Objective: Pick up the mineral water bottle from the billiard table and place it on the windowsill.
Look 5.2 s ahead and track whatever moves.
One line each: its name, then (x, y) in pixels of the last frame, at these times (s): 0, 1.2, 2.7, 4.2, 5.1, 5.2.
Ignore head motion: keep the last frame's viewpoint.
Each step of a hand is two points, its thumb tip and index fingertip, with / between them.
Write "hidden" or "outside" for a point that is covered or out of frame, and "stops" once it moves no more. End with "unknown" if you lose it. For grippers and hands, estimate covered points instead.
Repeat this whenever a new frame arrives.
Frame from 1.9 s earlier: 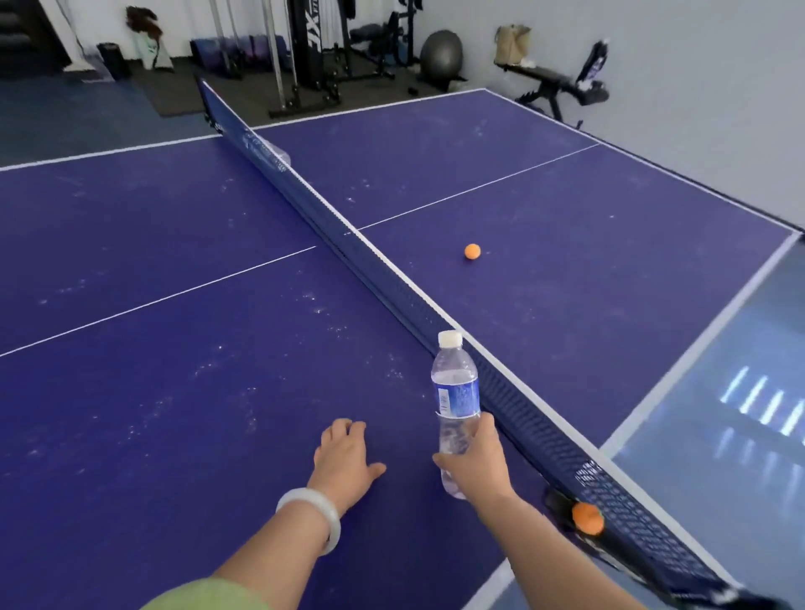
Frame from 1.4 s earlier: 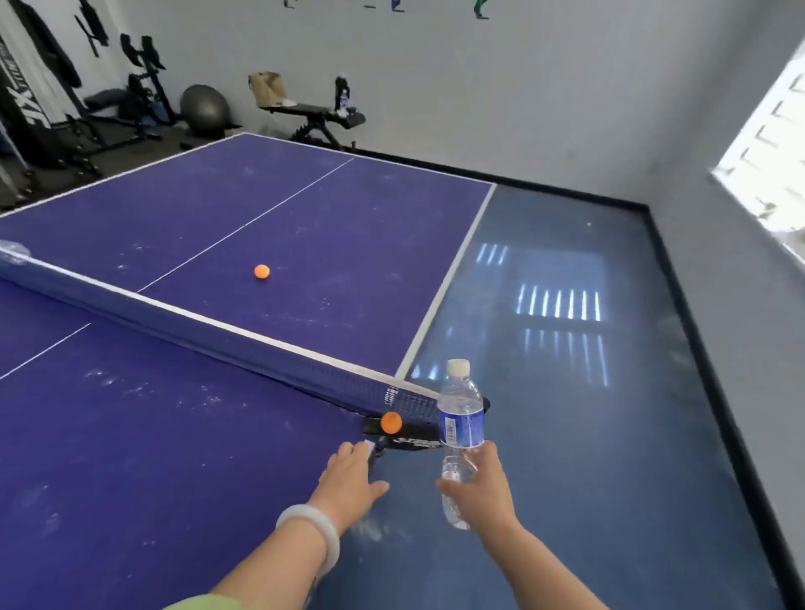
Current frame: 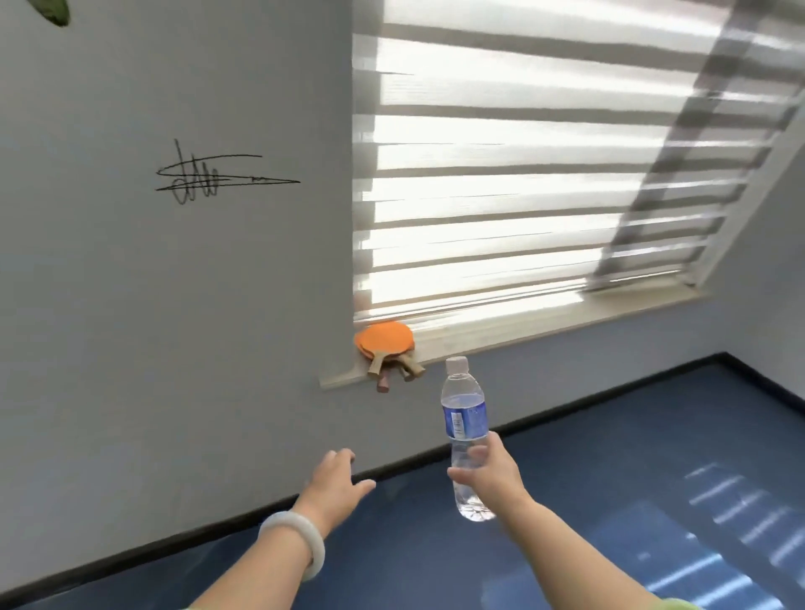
clear water bottle with blue label: (467, 435) (449, 305) (414, 319) hidden hidden hidden
left hand: (372, 479)/(353, 460) (420, 329)/(403, 324) (416, 335)/(395, 332) outside unknown
right hand: (450, 476)/(464, 448) (445, 322)/(446, 309) (422, 332)/(421, 322) (137, 604)/(115, 597) unknown

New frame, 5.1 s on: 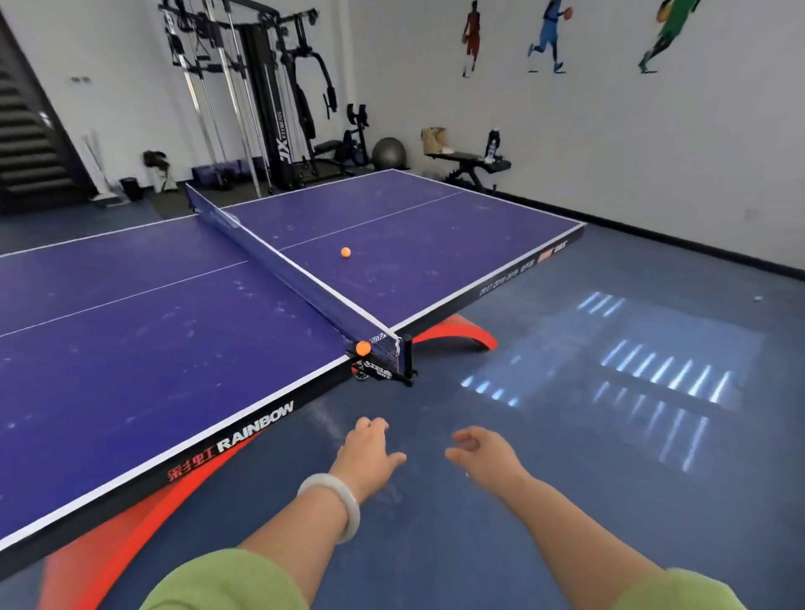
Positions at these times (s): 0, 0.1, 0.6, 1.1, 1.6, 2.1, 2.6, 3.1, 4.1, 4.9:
orange ping-pong ball: (364, 348) (364, 348) (364, 348) (364, 348) (360, 353) (318, 314) (324, 265) (339, 271) (324, 270) (396, 570)
orange ping-pong ball: (346, 253) (346, 253) (346, 253) (346, 253) (346, 253) (346, 253) (346, 253) (346, 253) (335, 256) (347, 475)
left hand: (403, 451)/(387, 426) (402, 422)/(387, 402) (370, 350)/(359, 346) (374, 348)/(355, 335) (368, 349)/(357, 343) (328, 308)/(316, 304) (332, 262)/(327, 255) (344, 263)/(338, 262) (330, 262)/(323, 259) (409, 542)/(390, 556)
right hand: (447, 451)/(453, 441) (444, 425)/(449, 416) (420, 340)/(421, 338) (408, 321)/(405, 320) (380, 317)/(378, 316) (356, 301)/(351, 300) (350, 258)/(346, 257) (346, 255)/(338, 242) (334, 258)/(331, 253) (373, 482)/(359, 477)

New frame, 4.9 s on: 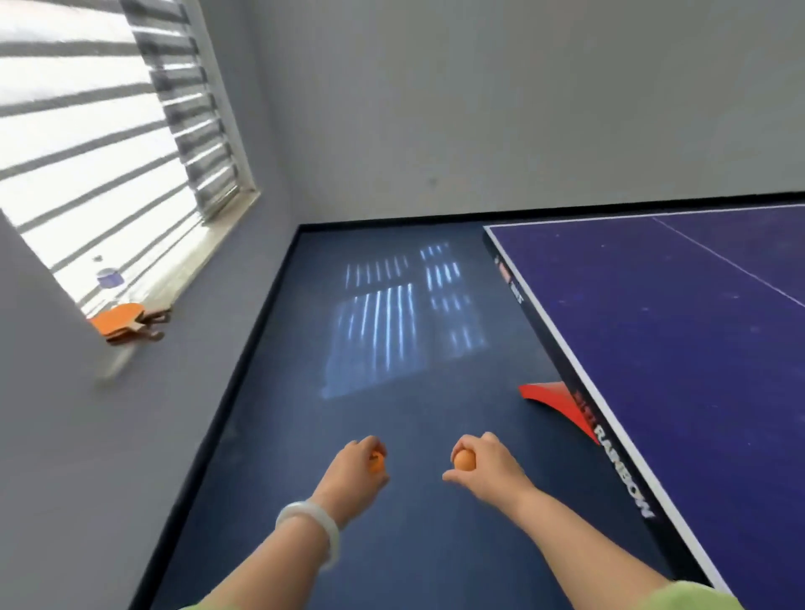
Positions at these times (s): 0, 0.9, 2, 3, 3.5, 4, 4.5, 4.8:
orange ping-pong ball: (377, 462) (241, 331) (127, 285) (76, 302) (74, 307) stops
orange ping-pong ball: (465, 460) (300, 322) (159, 272) (94, 317) (89, 323) (87, 325) (81, 331) (81, 331)
left hand: (381, 471)/(384, 455) (250, 338)/(247, 333) (138, 293)/(131, 293) (85, 314)/(72, 312) (84, 318)/(58, 321) (90, 317)/(58, 323) (92, 318)/(57, 324) (98, 319)/(62, 325)
right hand: (443, 475)/(455, 466) (295, 331)/(298, 329) (156, 278)/(156, 275) (97, 317)/(81, 319) (104, 318)/(87, 321) (112, 322)/(90, 323) stops

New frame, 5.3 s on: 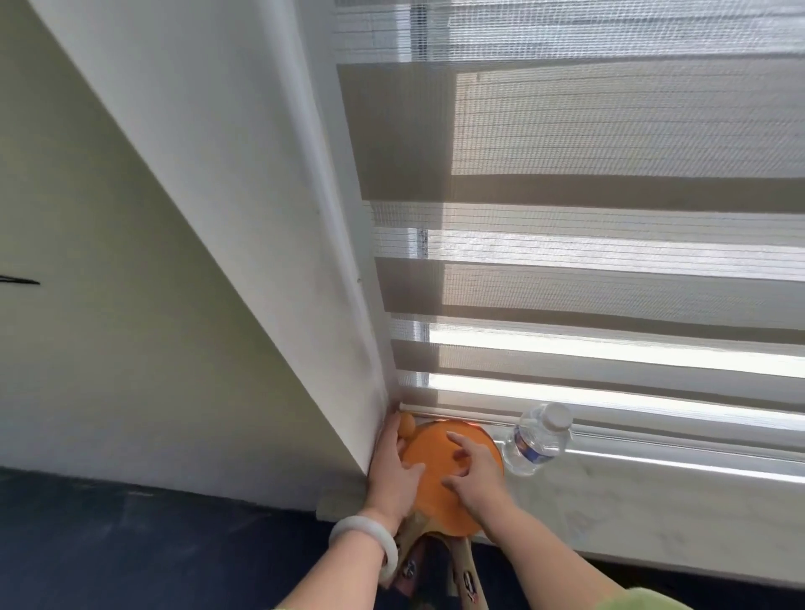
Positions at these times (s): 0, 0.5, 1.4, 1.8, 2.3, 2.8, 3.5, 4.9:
left hand: (418, 466)/(399, 410) (415, 482)/(402, 421) outside unknown
right hand: (441, 478)/(447, 430) (445, 496)/(450, 447) outside unknown

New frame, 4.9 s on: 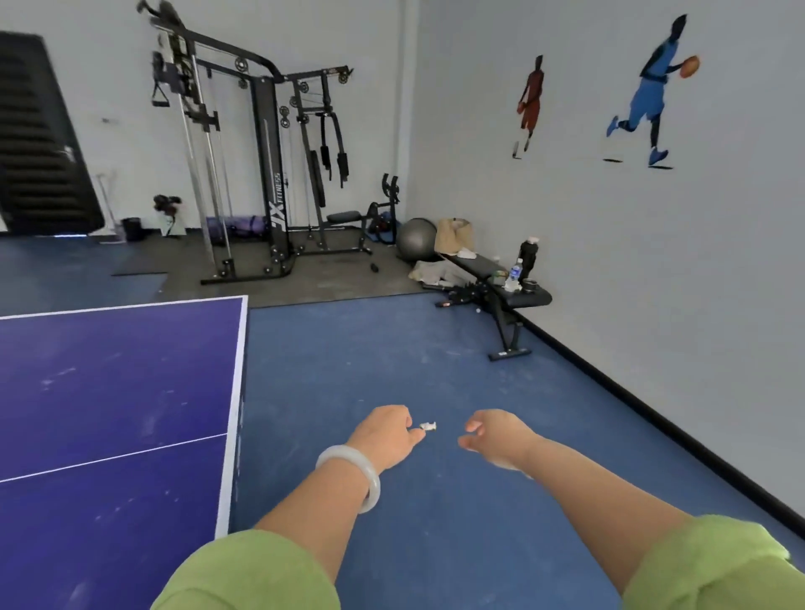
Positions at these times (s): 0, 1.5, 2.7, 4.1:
left hand: (416, 428)/(406, 431) (268, 245)/(261, 249) (133, 244)/(124, 251) outside
right hand: (463, 438)/(469, 432) (284, 233)/(280, 235) (136, 235)/(125, 240) outside

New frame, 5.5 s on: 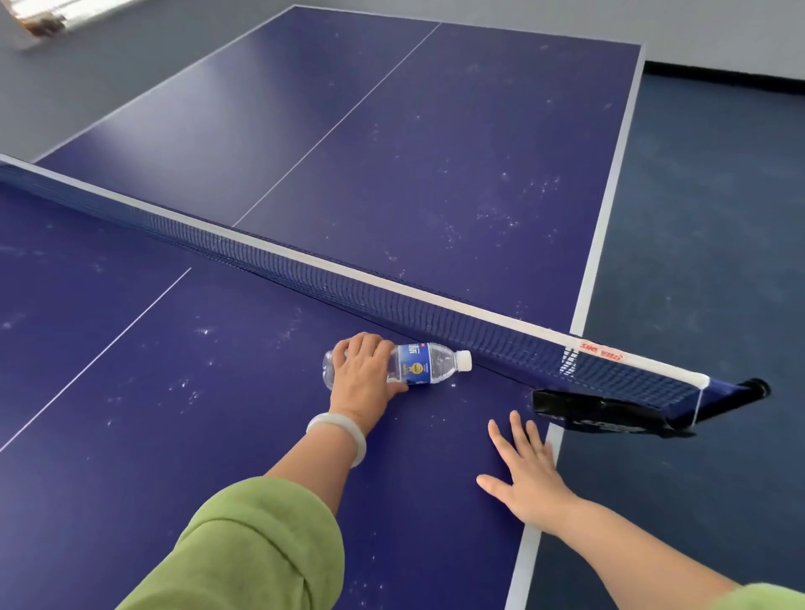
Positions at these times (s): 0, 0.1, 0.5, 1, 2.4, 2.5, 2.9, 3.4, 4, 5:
clear water bottle with blue label: (398, 365) (396, 379) (398, 437) (425, 475) outside outside outside outside outside outside
left hand: (405, 383)/(391, 349) (409, 395)/(388, 364) (412, 462)/(383, 422) (442, 508)/(402, 489) outside outside outside outside outside outside
right hand: (477, 472)/(495, 417) (477, 471)/(495, 416) (477, 477)/(495, 418) (496, 511)/(514, 438) outside outside outside outside outside outside

